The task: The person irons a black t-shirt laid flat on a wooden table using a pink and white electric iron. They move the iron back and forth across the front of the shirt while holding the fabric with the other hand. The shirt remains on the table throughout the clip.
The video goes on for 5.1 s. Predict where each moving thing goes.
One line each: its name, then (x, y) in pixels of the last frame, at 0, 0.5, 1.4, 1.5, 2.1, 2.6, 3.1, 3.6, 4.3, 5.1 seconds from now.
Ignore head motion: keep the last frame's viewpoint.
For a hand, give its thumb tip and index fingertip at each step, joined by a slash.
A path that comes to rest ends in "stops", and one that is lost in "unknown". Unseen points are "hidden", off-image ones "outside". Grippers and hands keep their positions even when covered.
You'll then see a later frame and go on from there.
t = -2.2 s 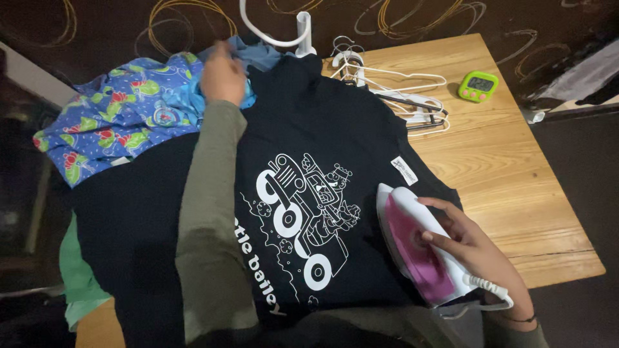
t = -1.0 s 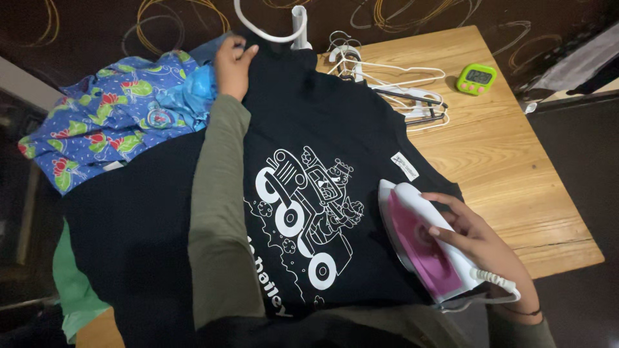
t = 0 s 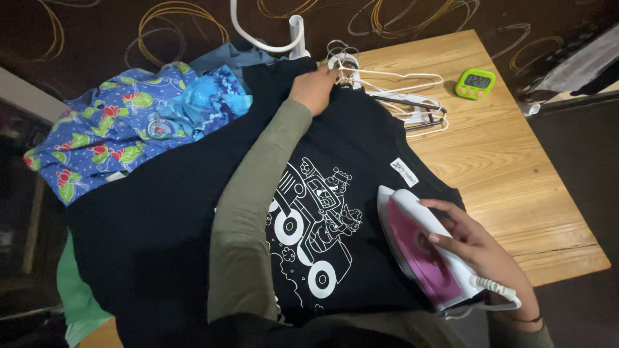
pink and white electric iron: (426, 247) (424, 246) (365, 210) (361, 200) (360, 191) (357, 181) (355, 176) (353, 176) (361, 175) (362, 176)
left hand: (326, 87)/(333, 76) (332, 76)/(334, 67) (320, 144)/(310, 111) (315, 139)/(309, 110) (311, 141)/(309, 122) (304, 144)/(309, 121) (305, 143)/(309, 120) (305, 143)/(310, 120) (310, 144)/(311, 122) (311, 144)/(311, 122)
right hand: (429, 239)/(420, 205) (429, 237)/(420, 203) (367, 211)/(367, 169) (363, 200)/(365, 160) (357, 180)/(361, 149) (355, 172)/(361, 140) (353, 167)/(359, 136) (352, 166)/(359, 135) (364, 157)/(377, 134) (367, 155)/(381, 134)

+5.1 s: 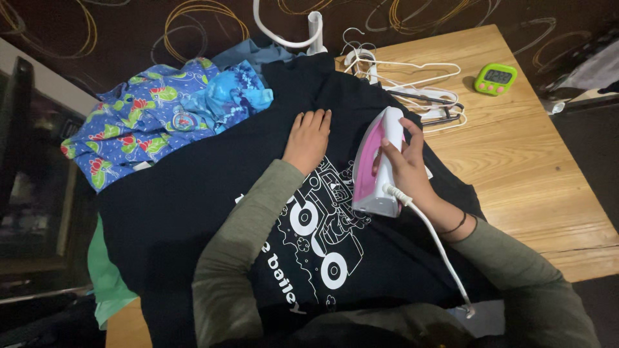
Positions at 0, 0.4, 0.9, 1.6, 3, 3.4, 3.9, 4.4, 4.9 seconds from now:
pink and white electric iron: (379, 163) (379, 165) (364, 166) (364, 166) (364, 164) (364, 167) (358, 146) (365, 136) (376, 125)
left hand: (328, 133)/(328, 110) (327, 132)/(328, 109) (326, 131)/(328, 107) (327, 131)/(329, 108) (327, 131)/(328, 109) (327, 131)/(328, 107) (315, 128)/(321, 103) stops
right hand: (385, 142)/(400, 122) (384, 145)/(399, 123) (366, 169)/(373, 135) (362, 161)/(368, 127) (361, 155)/(369, 124) (364, 157)/(374, 126) (356, 132)/(368, 102) (365, 125)/(377, 96) (380, 112)/(394, 83)

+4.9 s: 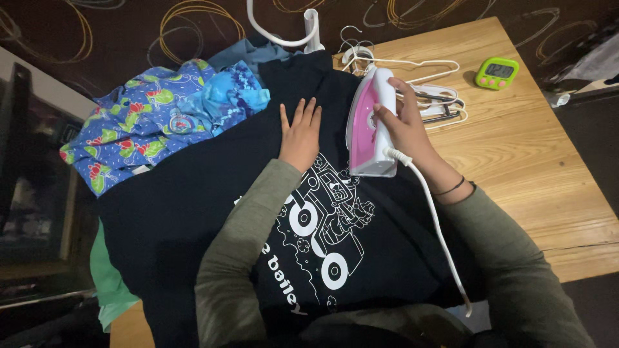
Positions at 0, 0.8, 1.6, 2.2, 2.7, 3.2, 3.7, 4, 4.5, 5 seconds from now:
pink and white electric iron: (372, 124) (376, 122) (357, 149) (380, 119) (378, 119) (376, 120) (372, 155) (354, 191) (349, 177) (366, 156)
left hand: (312, 132)/(318, 107) (311, 131)/(317, 105) (310, 125)/(304, 99) (310, 126)/(306, 103) stops
right hand: (376, 111)/(389, 81) (376, 113)/(385, 81) (355, 144)/(356, 110) (382, 110)/(393, 77) (379, 113)/(389, 79) (375, 113)/(388, 76) (363, 143)/(367, 105) (345, 179)/(345, 141) (348, 165)/(357, 130) (373, 137)/(392, 107)

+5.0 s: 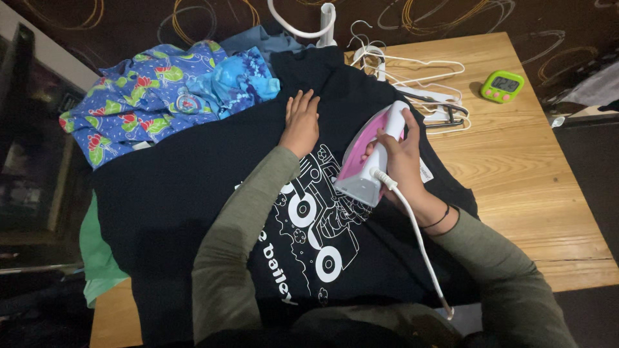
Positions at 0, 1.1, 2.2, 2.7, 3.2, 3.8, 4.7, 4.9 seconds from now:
pink and white electric iron: (371, 155) (352, 176) (368, 154) (368, 153) (368, 156) (352, 182) (369, 154) (369, 154)
right hand: (380, 136)/(403, 109) (351, 167)/(365, 130) (371, 137)/(391, 107) (371, 135)/(391, 107) (369, 142)/(389, 110) (346, 175)/(356, 137) (369, 142)/(382, 107) (368, 143)/(382, 107)

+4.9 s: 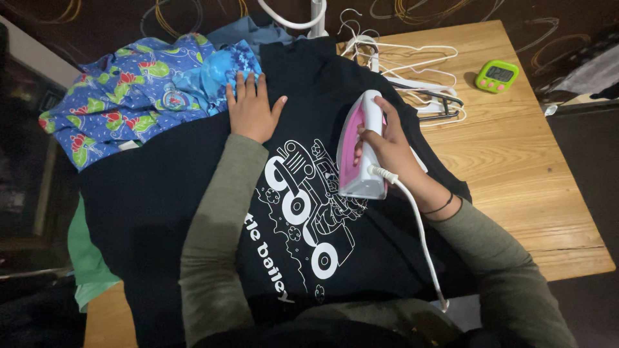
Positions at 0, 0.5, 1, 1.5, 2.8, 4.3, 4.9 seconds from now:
pink and white electric iron: (363, 146) (362, 155) (344, 152) (343, 133) (328, 112) (322, 97) (326, 106)
right hand: (362, 135)/(375, 98) (352, 156)/(357, 110) (344, 165)/(339, 119) (337, 134)/(335, 94) (316, 108)/(321, 69) (302, 79)/(312, 46) (310, 93)/(323, 55)

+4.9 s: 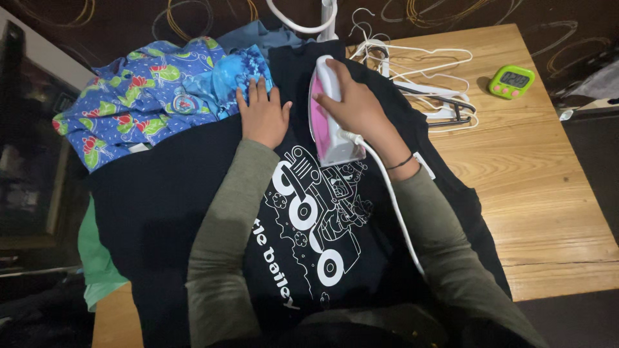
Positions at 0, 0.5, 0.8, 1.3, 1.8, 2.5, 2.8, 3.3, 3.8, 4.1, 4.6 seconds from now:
pink and white electric iron: (335, 112) (340, 141) (334, 131) (327, 112) (328, 114) (350, 146) (371, 162) (391, 173) (405, 162) (412, 160) (421, 157)
right hand: (318, 100)/(332, 62) (322, 128)/(332, 89) (314, 115)/(322, 77) (318, 74)/(338, 74) (315, 82)/(316, 62) (335, 117)/(333, 99) (357, 132)/(353, 113) (383, 146)/(381, 122) (400, 139)/(399, 113) (409, 135)/(412, 110) (418, 130)/(421, 106)

